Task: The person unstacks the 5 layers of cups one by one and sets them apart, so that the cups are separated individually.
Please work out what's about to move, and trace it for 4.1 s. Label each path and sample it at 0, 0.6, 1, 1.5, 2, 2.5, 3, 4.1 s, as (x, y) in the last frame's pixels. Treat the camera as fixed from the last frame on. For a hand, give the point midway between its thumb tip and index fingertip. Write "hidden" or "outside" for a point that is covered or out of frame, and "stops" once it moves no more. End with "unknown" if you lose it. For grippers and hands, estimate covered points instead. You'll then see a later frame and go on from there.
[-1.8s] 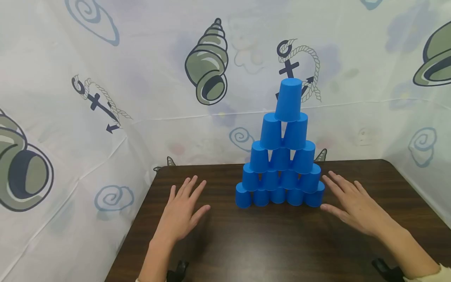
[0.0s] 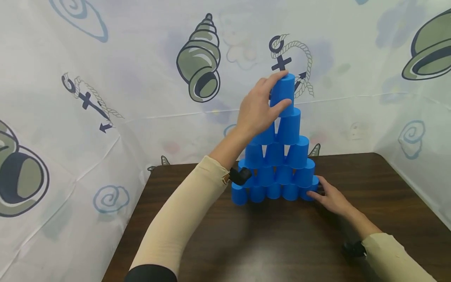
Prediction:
blue plastic cup: (283, 95) (265, 87) (221, 118) (161, 186) (144, 206) (151, 206) stops
left hand: (283, 86) (261, 78) (214, 110) (152, 179) (137, 200) (144, 201) (142, 193) (237, 132)

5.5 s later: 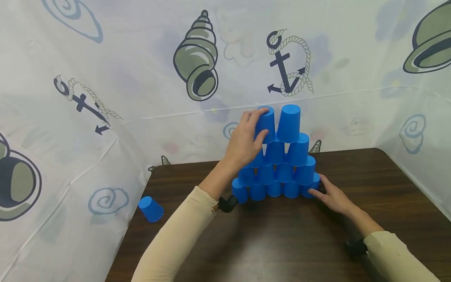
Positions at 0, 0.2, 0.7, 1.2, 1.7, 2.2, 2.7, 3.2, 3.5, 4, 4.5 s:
blue plastic cup: (266, 125) (262, 122) (217, 133) (191, 173) (176, 195) (174, 202) (171, 204) (170, 206) (169, 207) (163, 207) (163, 207)
left hand: (262, 119) (257, 117) (209, 129) (182, 170) (167, 191) (165, 197) (165, 199) (161, 201) (159, 202) (156, 199) (160, 182)

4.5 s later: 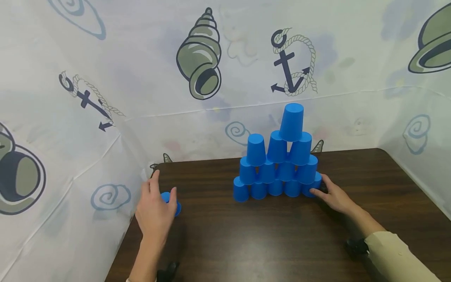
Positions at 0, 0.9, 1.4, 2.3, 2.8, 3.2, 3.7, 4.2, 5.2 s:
blue plastic cup: (292, 122) (292, 122) (292, 122) (285, 126) (200, 169) (186, 197) (189, 200) stops
left hand: (162, 180) (268, 139) (293, 118) (279, 122) (193, 165) (180, 192) (183, 195) (182, 196) (180, 189)

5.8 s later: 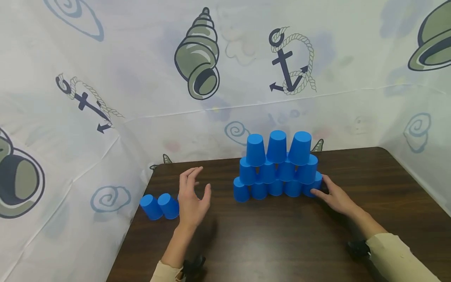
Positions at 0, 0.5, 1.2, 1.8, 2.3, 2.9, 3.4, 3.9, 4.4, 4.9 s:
blue plastic cup: (256, 150) (256, 150) (255, 150) (247, 153) (195, 176) (141, 222) stops
left hand: (200, 176) (236, 153) (249, 144) (239, 147) (186, 172) (133, 214) (131, 220) (126, 213) (151, 196) (221, 170)

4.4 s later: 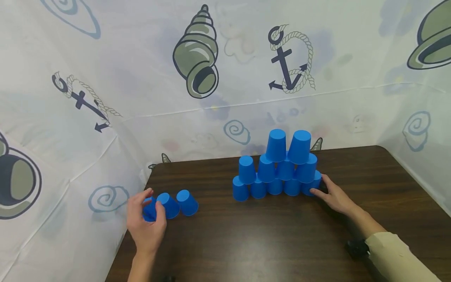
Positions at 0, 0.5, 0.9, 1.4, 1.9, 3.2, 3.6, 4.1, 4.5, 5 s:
blue plastic cup: (276, 146) (276, 146) (276, 146) (277, 145) (277, 145) (231, 172) (194, 200) (162, 222) stops
left hand: (150, 195) (221, 168) (258, 150) (274, 143) (275, 144) (227, 172) (189, 196) (156, 220) (156, 221) (153, 222)

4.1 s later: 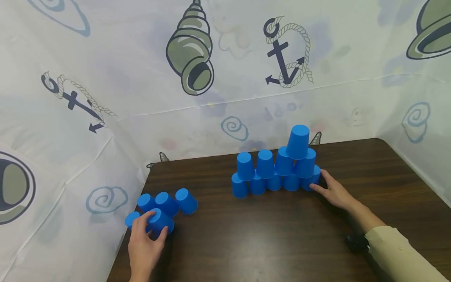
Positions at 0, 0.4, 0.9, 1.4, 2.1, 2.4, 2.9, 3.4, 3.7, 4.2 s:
left hand: (155, 219) (155, 220) (152, 222) (152, 215) (215, 203) (247, 194) (279, 157) (294, 137) stops

